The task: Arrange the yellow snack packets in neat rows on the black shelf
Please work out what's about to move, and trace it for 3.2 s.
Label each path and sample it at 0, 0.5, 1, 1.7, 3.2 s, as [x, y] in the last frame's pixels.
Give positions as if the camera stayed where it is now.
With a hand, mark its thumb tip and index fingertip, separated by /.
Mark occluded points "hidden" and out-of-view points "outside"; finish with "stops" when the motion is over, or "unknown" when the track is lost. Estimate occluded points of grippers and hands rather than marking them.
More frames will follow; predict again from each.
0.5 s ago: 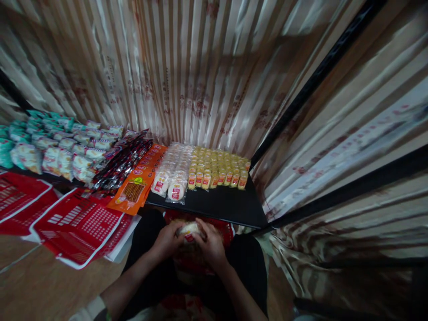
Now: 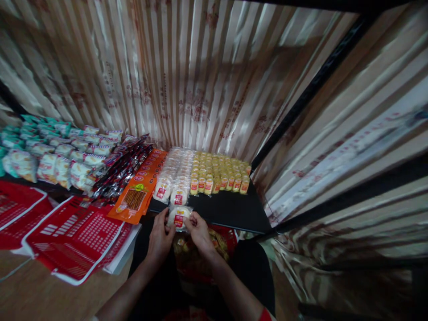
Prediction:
white snack packet with red label: [179, 218] [177, 207] [180, 201] stops
left hand: [173, 224]/[168, 210] [171, 215]/[170, 200] [174, 208]/[173, 195] [164, 200]/[164, 192] [170, 205]/[165, 193]
right hand: [184, 218]/[185, 220] [179, 209]/[181, 202] [182, 208]/[187, 197] [182, 204]/[189, 194] [184, 200]/[191, 191]

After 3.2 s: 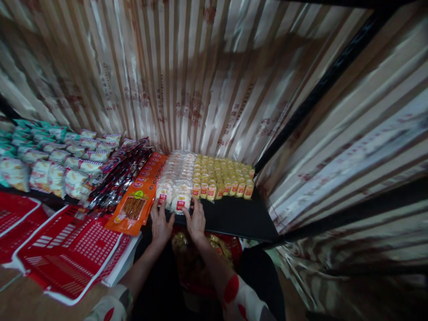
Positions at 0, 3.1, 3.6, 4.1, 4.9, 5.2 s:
small yellow snack packet: hidden [211, 252] [239, 219] [264, 175] [257, 175] [255, 175]
right hand: [186, 208]/[193, 197] [217, 263]/[216, 246] [249, 225]/[246, 217] [257, 194]/[259, 189] [263, 187]/[259, 184] [263, 184]/[256, 182]

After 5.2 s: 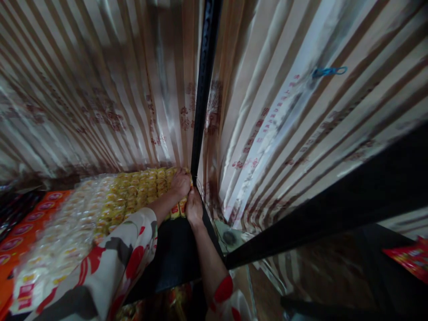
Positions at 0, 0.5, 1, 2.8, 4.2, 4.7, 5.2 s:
small yellow snack packet: hidden hidden hidden hidden [156, 288] [174, 207] [193, 184]
left hand: [189, 181]/[189, 181] [187, 179]/[189, 179] [182, 217]/[191, 215] [124, 318]/[128, 305] [144, 304]/[149, 277] [166, 214]/[167, 203] [193, 185]/[192, 179]
right hand: [193, 191]/[191, 186] [193, 192]/[190, 187] [196, 194]/[187, 193] [128, 301]/[126, 301] [151, 314]/[148, 293] [186, 233]/[187, 215] [194, 221]/[193, 205]

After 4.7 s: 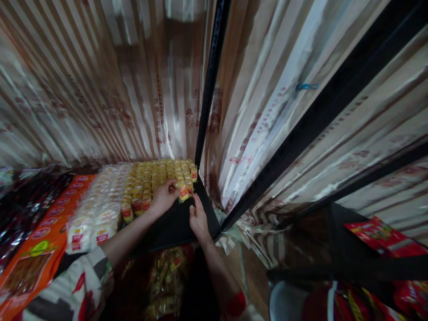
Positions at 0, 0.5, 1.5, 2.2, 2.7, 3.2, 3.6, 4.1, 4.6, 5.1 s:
small yellow snack packet: [182, 189] [197, 173] [195, 174] [198, 175] [194, 173] stops
small yellow snack packet: hidden hidden hidden hidden hidden hidden hidden hidden [149, 286] [173, 241]
left hand: [178, 190]/[179, 182] [198, 171]/[197, 167] [195, 173]/[195, 171] [195, 178]/[199, 175] [145, 283]/[152, 276] unknown
right hand: [192, 207]/[193, 194] [198, 199]/[197, 188] [196, 193]/[194, 179] [199, 190]/[195, 182] [158, 250]/[155, 241] [138, 278]/[132, 278] [143, 277]/[143, 269] [148, 275]/[147, 270] [154, 288]/[150, 281] [179, 249]/[175, 238]

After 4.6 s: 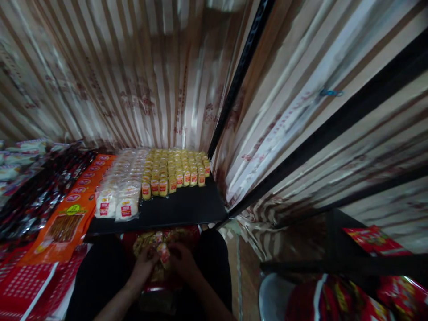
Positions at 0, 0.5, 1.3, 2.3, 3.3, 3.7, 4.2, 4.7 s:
small yellow snack packet: [163, 253] [188, 219] [216, 176] [209, 171] [208, 175] stops
left hand: [162, 250]/[159, 247] [188, 215]/[187, 209] [217, 177]/[218, 173] [211, 171]/[209, 167] [197, 223]/[206, 221] [146, 273]/[156, 270] [151, 276]/[159, 272] [153, 277]/[161, 272]
right hand: [169, 254]/[166, 249] [195, 225]/[192, 216] [216, 185]/[221, 176] [211, 185]/[213, 174] [212, 187]/[215, 175] [198, 229]/[195, 220] [185, 241]/[178, 233] [188, 245]/[180, 240]

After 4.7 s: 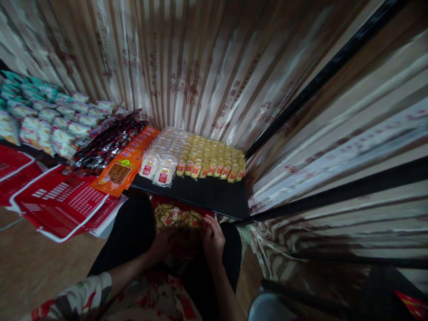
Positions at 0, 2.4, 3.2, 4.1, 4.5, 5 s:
small yellow snack packet: hidden hidden [209, 210] [252, 180] [248, 177] [248, 176]
left hand: [172, 239]/[178, 238] [181, 219]/[178, 220] [205, 213]/[201, 214] [245, 185]/[246, 180] stops
right hand: [211, 227]/[204, 220] [180, 219]/[177, 216] [205, 221]/[208, 208] [246, 188]/[253, 182] [244, 185]/[247, 179] [245, 184]/[246, 177]

